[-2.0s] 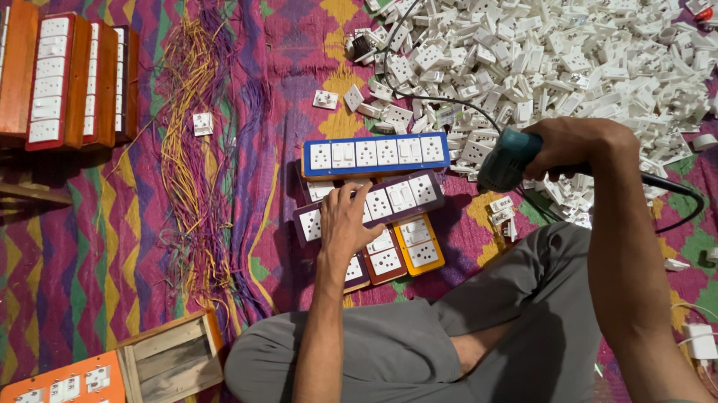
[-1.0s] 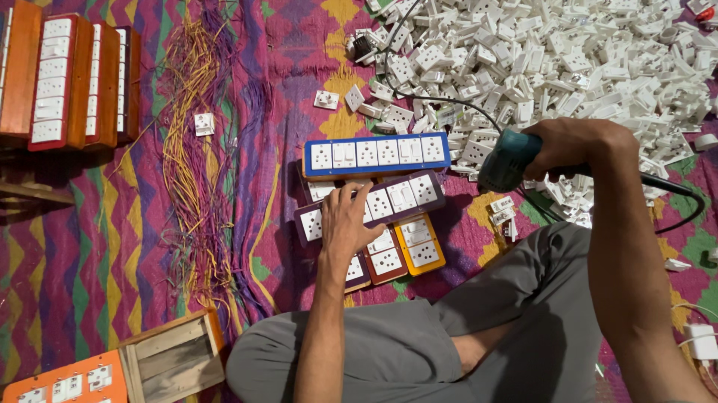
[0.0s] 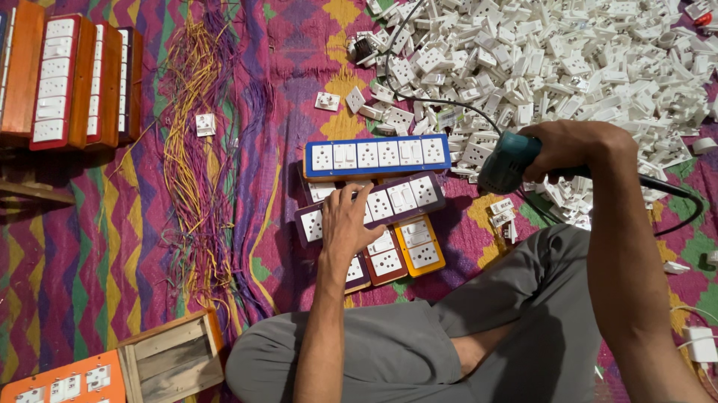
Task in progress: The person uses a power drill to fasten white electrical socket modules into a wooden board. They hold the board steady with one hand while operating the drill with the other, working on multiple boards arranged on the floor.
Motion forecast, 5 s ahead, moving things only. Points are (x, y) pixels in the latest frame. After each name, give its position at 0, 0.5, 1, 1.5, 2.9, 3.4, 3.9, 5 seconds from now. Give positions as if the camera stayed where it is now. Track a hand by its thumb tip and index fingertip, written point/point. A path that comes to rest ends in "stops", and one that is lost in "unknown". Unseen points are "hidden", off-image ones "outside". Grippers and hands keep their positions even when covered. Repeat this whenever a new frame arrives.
teal corded power drill: (516, 162) (514, 162) (514, 161) (516, 153) (449, 156) (484, 150) (506, 138) (512, 142)
left hand: (382, 230)/(368, 185) (381, 229)/(368, 186) (381, 229)/(368, 186) (431, 244)/(423, 188) outside outside/(691, 392) outside/(713, 394) (652, 391)/(683, 376)
right hand: (529, 178)/(516, 155) (529, 178)/(517, 160) (528, 177)/(517, 159) (524, 167)/(528, 163) (453, 169)/(447, 157) (483, 159)/(489, 155) (511, 144)/(519, 147) (521, 149)/(526, 151)

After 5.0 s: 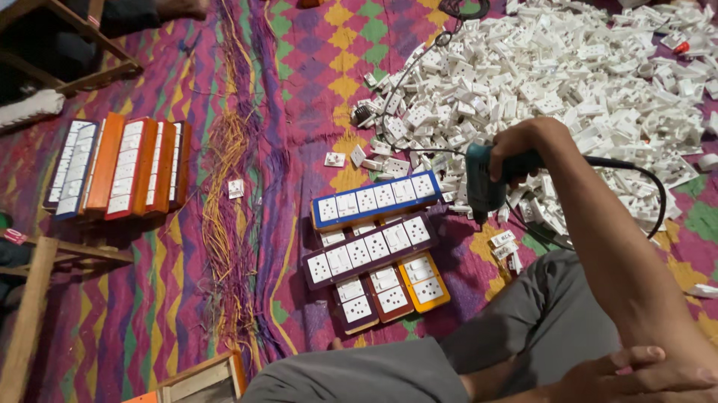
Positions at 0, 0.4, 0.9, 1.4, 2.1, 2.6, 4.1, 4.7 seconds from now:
left hand: outside/(705, 392) outside/(697, 387) outside/(702, 389) outside/(701, 395) outside outside outside outside

